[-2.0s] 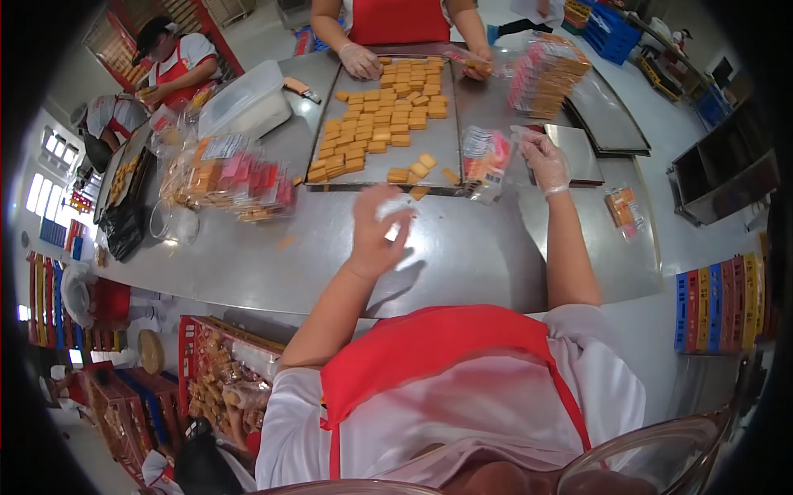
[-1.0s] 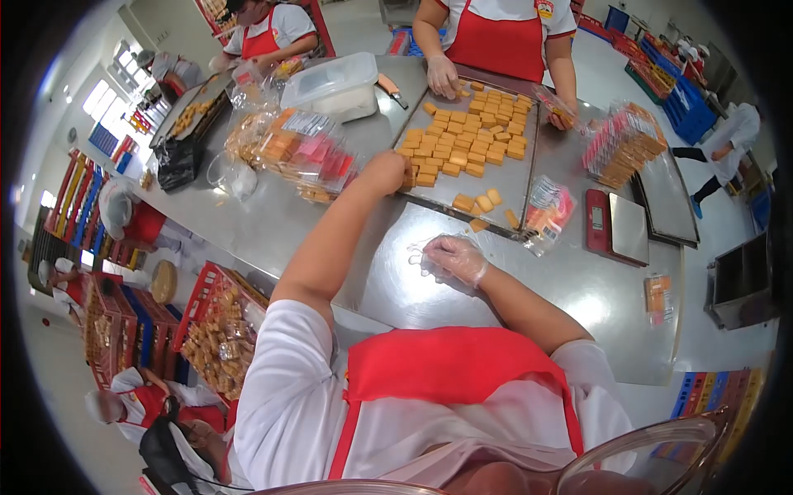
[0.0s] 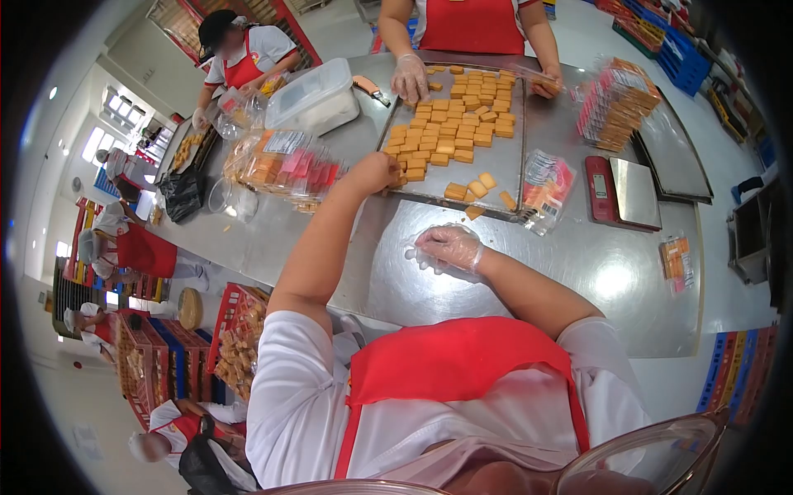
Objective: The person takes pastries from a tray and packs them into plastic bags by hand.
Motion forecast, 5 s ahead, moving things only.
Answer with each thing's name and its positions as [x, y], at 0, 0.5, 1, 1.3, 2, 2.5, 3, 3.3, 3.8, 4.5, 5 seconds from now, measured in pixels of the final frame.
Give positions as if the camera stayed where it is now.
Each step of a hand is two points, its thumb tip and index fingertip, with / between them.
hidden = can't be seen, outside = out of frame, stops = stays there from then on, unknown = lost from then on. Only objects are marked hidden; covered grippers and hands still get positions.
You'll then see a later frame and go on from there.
left hand: [394, 177]/[396, 169] [437, 164]/[438, 146] [405, 157]/[409, 151] [408, 153]/[409, 147] [412, 161]/[413, 153] [407, 152]/[409, 147] [461, 138]/[467, 137] [439, 161]/[437, 158] [350, 285]/[339, 277] [367, 277]/[365, 269] [373, 236]/[351, 210]
right hand: [422, 247]/[418, 249] [423, 250]/[420, 250] [423, 249]/[420, 251] [424, 249]/[419, 251] [424, 249]/[419, 251] [424, 248]/[419, 250] [425, 249]/[420, 249] [433, 252]/[430, 248] [519, 122]/[517, 121] [504, 158]/[507, 141] [425, 233]/[417, 223]

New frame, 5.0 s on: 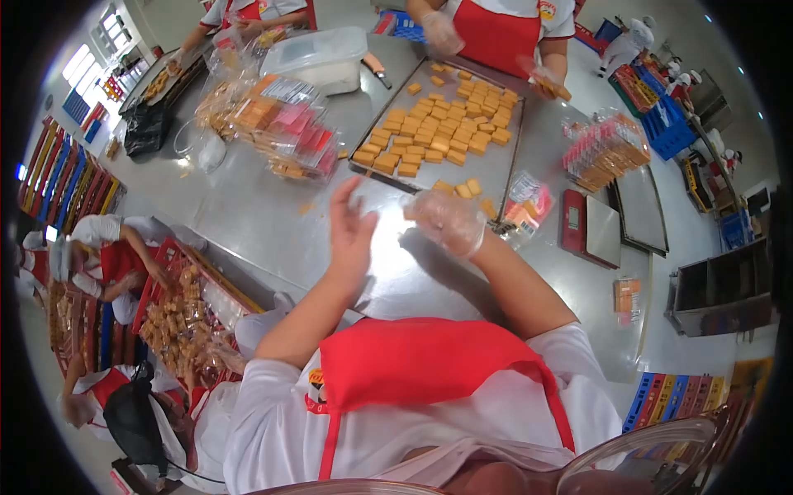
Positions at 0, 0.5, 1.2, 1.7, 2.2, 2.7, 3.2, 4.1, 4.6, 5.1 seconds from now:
clear plastic bag with pink printed label: hidden hidden hidden hidden hidden [538, 207] [522, 211] [405, 264] [421, 266] [411, 269]
stack of golden pastries: hidden [478, 145] [465, 139] [467, 137] [461, 145] [577, 252] [578, 279] [556, 269] [524, 256] [472, 254]
left hand: [373, 215]/[352, 182] [321, 254]/[315, 240] [323, 253]/[322, 243] [326, 252]/[327, 245] [329, 252]/[331, 247] [517, 210]/[517, 205] [534, 197]/[525, 187] [402, 279]/[400, 271] [425, 283]/[427, 272] [420, 268]/[419, 264]
right hand: [419, 224]/[415, 212] [479, 151]/[479, 143] [470, 152]/[475, 137] [461, 157]/[475, 135] [457, 162]/[469, 131] [561, 260]/[591, 244] [565, 284]/[591, 274] [541, 281]/[571, 258] [511, 273]/[536, 239] [465, 276]/[482, 236]

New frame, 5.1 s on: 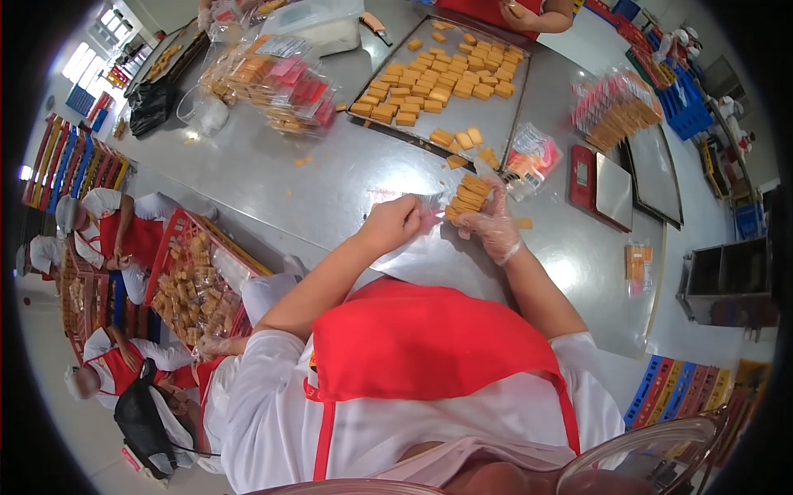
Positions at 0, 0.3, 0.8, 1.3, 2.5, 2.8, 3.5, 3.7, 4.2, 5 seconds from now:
clear plastic bag with pink printed label: [406, 215] [406, 215] [403, 210] [413, 196] [373, 150] [400, 163] [374, 190] [352, 174] [344, 171] [345, 170]
stack of golden pastries: [468, 198] [442, 204] [425, 206] [419, 196] [356, 140] [370, 171] [351, 202] [338, 195] stops
stack of golden pastries: hidden hidden hidden hidden hidden hidden hidden hidden [479, 110] [436, 128]
left hand: [416, 215]/[415, 211] [407, 201]/[407, 200] [420, 184]/[421, 188] [415, 177]/[417, 181] [363, 161]/[380, 140] [365, 187]/[401, 171] [344, 193]/[351, 186] [325, 178]/[338, 176] [320, 179]/[331, 168] [320, 179]/[331, 167]
right hand: [461, 220]/[480, 181] [441, 224]/[440, 194] [424, 213]/[399, 193] [433, 217]/[407, 214] [372, 184]/[373, 139] [390, 192]/[375, 151] [402, 180]/[398, 169] [423, 116]/[412, 102] [481, 119]/[479, 110] [434, 132]/[439, 123]

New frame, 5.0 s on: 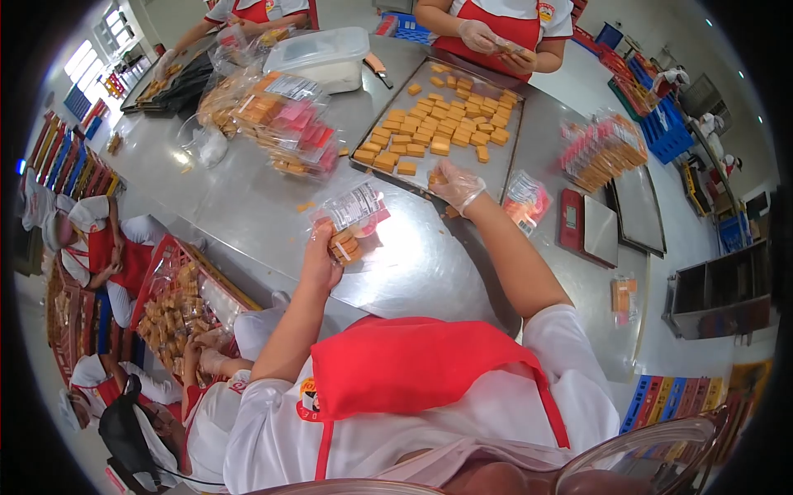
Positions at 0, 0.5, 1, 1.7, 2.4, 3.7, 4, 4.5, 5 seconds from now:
clear plastic bag with pink printed label: [352, 220] [351, 221] [354, 221] [367, 227] [383, 225] [412, 278] [403, 257] [403, 267] [408, 268]
stack of golden pastries: [341, 243] [342, 243] [344, 243] [349, 245] [364, 241] [379, 282] [370, 260] [368, 264] [376, 272]
stack of golden pastries: [437, 178] [447, 175] [464, 163] [488, 146] [441, 188] [418, 279] [406, 253] [416, 259] [422, 263]
left hand: [326, 228]/[337, 216] [327, 225]/[340, 215] [329, 225]/[341, 215] [338, 227]/[341, 221] [352, 225]/[353, 218] [395, 295]/[397, 272] [391, 274]/[385, 255] [385, 281]/[383, 254] [393, 287]/[391, 258]
right hand: [436, 183]/[440, 174] [444, 181]/[449, 170] [460, 167]/[469, 155] [479, 155]/[495, 137] [437, 204]/[448, 174] [431, 274]/[412, 270] [418, 250]/[404, 248] [440, 258]/[401, 249] [444, 276]/[412, 253]

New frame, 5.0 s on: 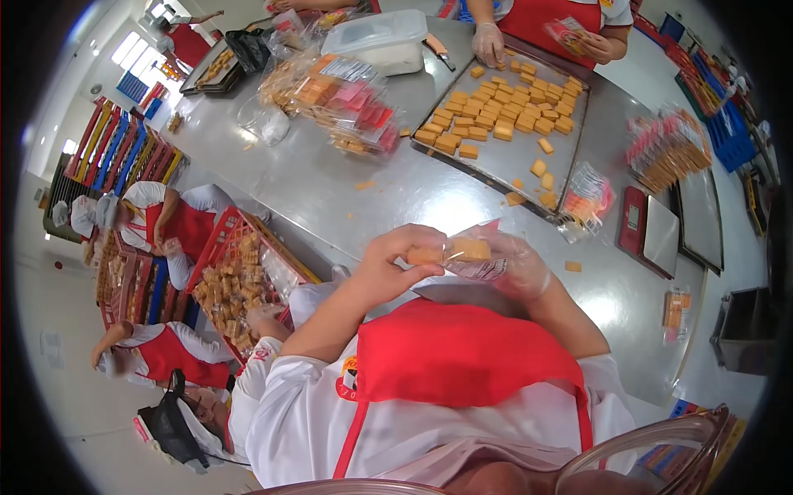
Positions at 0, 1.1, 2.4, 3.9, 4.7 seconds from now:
clear plastic bag with pink printed label: [456, 254] [461, 246] [458, 248] [403, 228] [408, 221]
stack of golden pastries: [424, 255] [425, 245] [430, 249] [391, 241] [386, 225]
stack of golden pastries: [470, 250] [454, 240] [460, 255] [403, 239] [410, 232]
left hand: [439, 271]/[440, 242] [444, 263]/[441, 230] [441, 239]/[442, 221] [380, 215]/[402, 199] [382, 222]/[394, 199]
right hand: [490, 266]/[461, 239] [471, 235]/[461, 228] [461, 269]/[455, 240] [544, 173]/[540, 165] [524, 163]/[528, 163]

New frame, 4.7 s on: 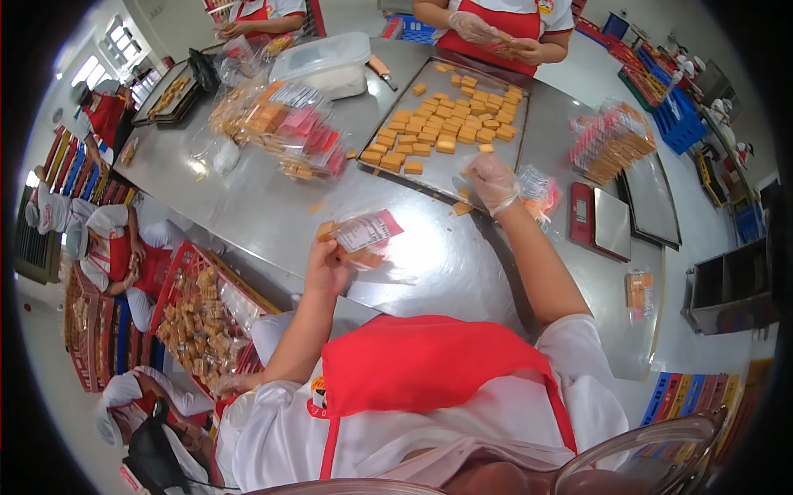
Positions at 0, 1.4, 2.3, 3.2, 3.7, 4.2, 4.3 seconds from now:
clear plastic bag with pink printed label: [361, 239] [353, 246] [352, 243] [364, 243] [374, 240] [381, 247] [389, 264]
stack of golden pastries: [339, 245] [337, 256] [338, 255] [349, 259] [347, 243] [349, 247] [356, 260]
stack of golden pastries: [363, 250] [358, 258] [356, 255] [365, 255] [368, 250] [372, 248] [378, 273]
small golden pastry piece: hidden hidden [501, 185] [477, 178] [418, 238] [432, 246] [434, 250]
left hand: [336, 242]/[345, 219] [327, 249]/[341, 227] [327, 246]/[342, 222] [334, 241]/[346, 229] [350, 243]/[350, 227] [349, 257]/[353, 233] [343, 259]/[355, 239]
right hand: [468, 173]/[472, 172] [457, 193]/[459, 183] [502, 175]/[500, 171] [475, 180]/[474, 173] [424, 239]/[421, 234] [437, 254]/[435, 247] [440, 255]/[436, 248]

